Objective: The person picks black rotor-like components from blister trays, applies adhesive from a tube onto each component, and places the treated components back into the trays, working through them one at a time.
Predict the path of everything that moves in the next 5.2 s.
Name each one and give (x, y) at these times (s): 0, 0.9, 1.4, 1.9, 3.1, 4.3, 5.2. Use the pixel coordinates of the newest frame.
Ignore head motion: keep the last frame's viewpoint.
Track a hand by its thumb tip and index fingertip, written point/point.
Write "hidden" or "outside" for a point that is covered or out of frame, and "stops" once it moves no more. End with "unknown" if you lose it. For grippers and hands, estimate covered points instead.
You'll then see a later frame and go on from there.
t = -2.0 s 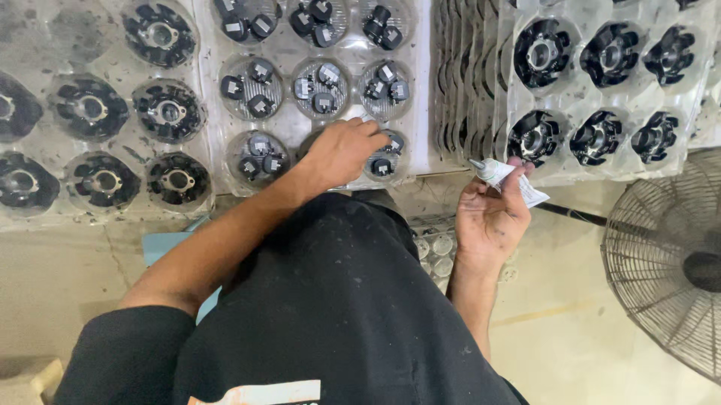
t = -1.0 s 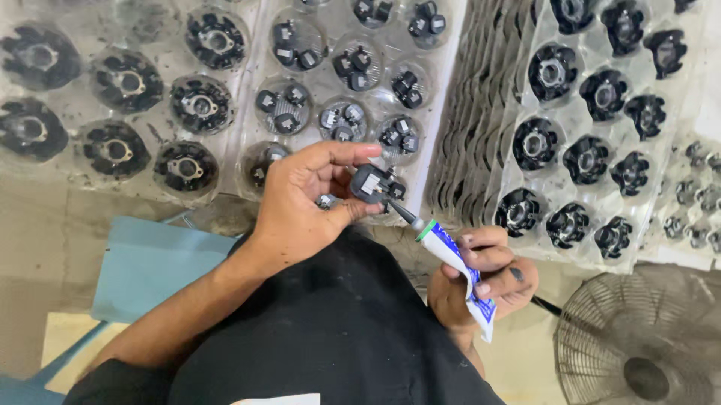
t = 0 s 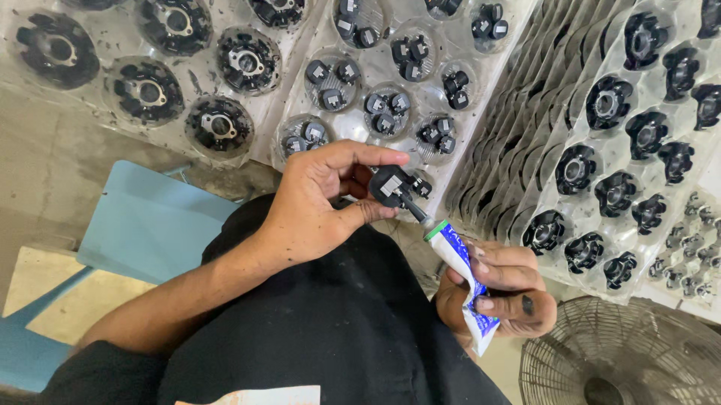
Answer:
blue and white adhesive tube: (460, 268) (490, 262) (465, 263) (461, 266) (542, 288) (551, 268) (518, 238)
small black round component: (389, 186) (409, 192) (409, 199) (405, 200) (393, 182) hidden hidden
small black round component: (421, 188) (421, 188) (421, 188) (421, 188) (421, 188) hidden (443, 179)
left hand: (387, 207)/(400, 162) (398, 210)/(418, 170) (395, 210)/(422, 188) (391, 208)/(420, 192) (385, 194)/(396, 173) (392, 185)/(401, 178) (448, 194)/(454, 166)
right hand: (454, 260)/(491, 290) (496, 265)/(516, 295) (449, 261)/(482, 289) (450, 263)/(476, 293) (552, 298)/(567, 294) (579, 272)/(569, 255) (546, 244)/(532, 223)

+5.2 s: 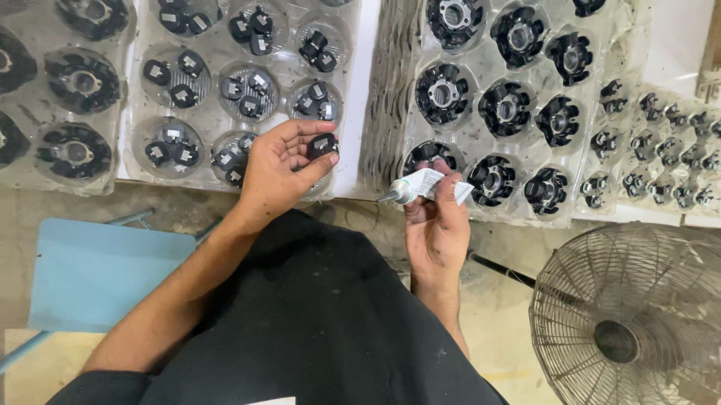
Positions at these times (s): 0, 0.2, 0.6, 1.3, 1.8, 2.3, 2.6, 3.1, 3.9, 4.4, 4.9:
blue and white adhesive tube: (428, 186) (428, 200) (427, 176) (478, 184) (441, 273) (436, 269) (439, 271) (437, 273) (434, 269) (428, 270) (469, 245)
small black round component: (322, 145) (315, 150) (316, 153) (345, 175) (355, 184) (358, 191) (359, 195) (358, 197) (367, 212) (364, 209) (303, 154)
left hand: (333, 159)/(331, 128) (328, 162)/(321, 126) (339, 172)/(328, 128) (359, 200)/(356, 149) (363, 212)/(366, 158) (369, 220)/(374, 166) (369, 224)/(376, 171) (367, 225)/(374, 174) (360, 225)/(390, 201) (357, 213)/(388, 200) (313, 168)/(307, 138)
right hand: (455, 183)/(440, 167) (451, 184)/(440, 169) (433, 172)/(436, 151) (503, 183)/(500, 159) (429, 281)/(469, 281) (426, 274)/(466, 275) (431, 261)/(472, 277) (431, 262)/(470, 279) (426, 267)/(459, 283) (427, 289)/(450, 285) (467, 246)/(497, 263)

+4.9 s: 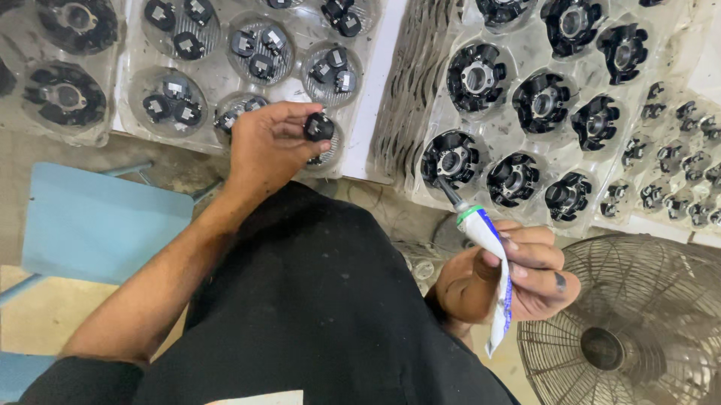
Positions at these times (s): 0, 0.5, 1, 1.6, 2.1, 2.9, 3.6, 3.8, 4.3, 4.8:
blue and white adhesive tube: (490, 250) (493, 251) (525, 229) (498, 195) (409, 206) (310, 239) (298, 234) (320, 219) (319, 226) (329, 218)
small black round component: (319, 127) (325, 145) stops
small black round component: (322, 72) (322, 72) (322, 72) (321, 64) (265, 111) (204, 122) (205, 116) (217, 127) (215, 136) (231, 138)
left hand: (327, 143)/(324, 108) (327, 157)/(319, 138) (321, 111)/(312, 89) (326, 82)/(323, 57) (310, 146)/(311, 91) (272, 176)/(275, 115) (264, 164)/(272, 110) (262, 164)/(284, 117) (247, 164)/(288, 140) (241, 152)/(288, 141)
right hand: (488, 251)/(517, 273) (484, 249)/(515, 267) (534, 237)/(552, 242) (506, 194)/(504, 187) (413, 210)/(435, 221) (296, 247)/(334, 257) (287, 222)/(327, 246) (311, 211)/(350, 246) (317, 214)/(349, 247) (326, 198)/(359, 227)

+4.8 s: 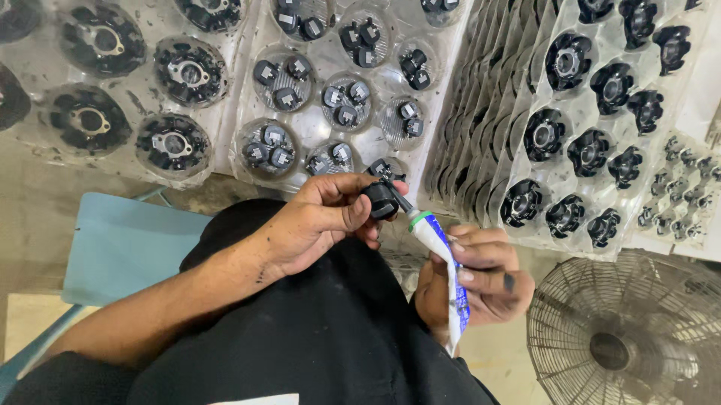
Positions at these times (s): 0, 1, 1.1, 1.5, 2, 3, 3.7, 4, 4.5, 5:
blue and white adhesive tube: (446, 261) (571, 236) (574, 235) (563, 224) (516, 199) (548, 269) (545, 276) (544, 277) (574, 244) (543, 264)
small black round component: (380, 200) (368, 123) hidden hidden hidden (389, 132) stops
small black round component: (407, 110) (407, 110) (407, 110) (417, 119) (432, 130) (487, 199) (493, 203) (492, 203) (498, 210) (500, 221)
left hand: (366, 205)/(394, 191) (375, 139)/(356, 124) (384, 128)/(361, 113) (386, 102)/(370, 94) (429, 152)/(422, 103) (478, 217)/(488, 173) (483, 222)/(490, 179) (481, 222)/(486, 179) (478, 218)/(488, 182) (474, 226)/(489, 200)
right hand: (441, 244)/(476, 270) (578, 240)/(580, 223) (581, 238)/(579, 220) (574, 232)/(578, 214) (538, 193)/(515, 182) (537, 278)/(551, 271) (530, 266)/(554, 280) (532, 267)/(554, 283) (564, 248)/(586, 250) (546, 258)/(552, 267)

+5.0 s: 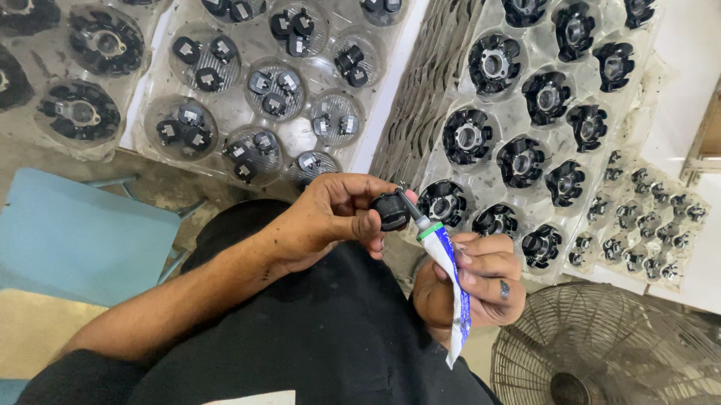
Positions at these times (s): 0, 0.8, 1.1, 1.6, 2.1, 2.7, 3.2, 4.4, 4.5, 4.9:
blue and white adhesive tube: (451, 270) (455, 258) (475, 261) (463, 281) (467, 282) (468, 277) (472, 238) (442, 288) stops
small black round component: (390, 211) (385, 197) (322, 107) (336, 107) stops
small black round component: (348, 124) (348, 124) (348, 124) (348, 124) (348, 124) (341, 134) (335, 143) (398, 201) stops
left hand: (375, 220)/(407, 200) (369, 203)/(395, 187) (325, 125)/(325, 92) (317, 107)/(321, 101) (315, 100)/(329, 93) (343, 132)/(360, 118) (350, 156)/(354, 131) (392, 224)/(404, 185) stops
right hand: (451, 263)/(461, 274) (456, 252)/(474, 258) (470, 256)/(490, 269) (452, 278)/(474, 289) (457, 279)/(480, 290) (463, 274)/(481, 286) (476, 241)/(480, 240) (439, 310)/(465, 306) (433, 290)/(468, 305) (433, 276)/(470, 304)

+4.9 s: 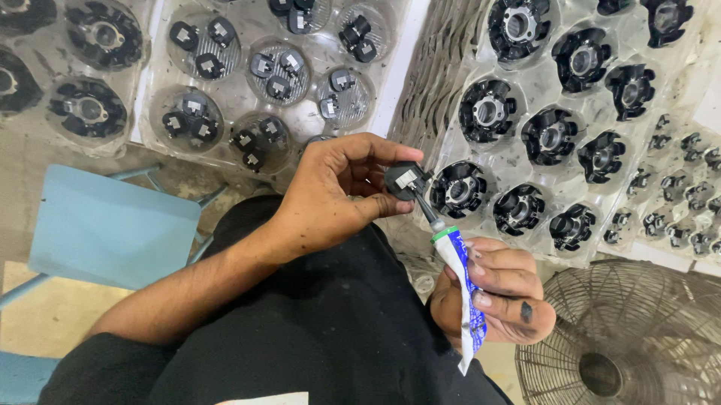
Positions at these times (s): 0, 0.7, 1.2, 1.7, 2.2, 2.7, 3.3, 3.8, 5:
blue and white adhesive tube: (462, 277) (495, 249) (471, 256) (472, 258) (499, 239) (515, 232) (519, 203) (422, 176) (390, 125)
small black round component: (406, 180) (415, 185) (416, 190) (413, 189) (354, 116) (354, 111) stops
left hand: (403, 206)/(416, 161) (401, 195)/(424, 170) (407, 200)/(430, 180) (399, 192)/(430, 181) (353, 129)/(356, 100) (345, 123)/(346, 107) (252, 25)/outside (251, 7)/outside outside
right hand: (446, 262)/(486, 291) (488, 266)/(516, 263) (467, 240)/(499, 278) (467, 238)/(498, 272) (495, 227)/(525, 260) (509, 225)/(540, 235) (514, 203)/(541, 211) (433, 176)/(441, 161) (418, 118)/(408, 105)

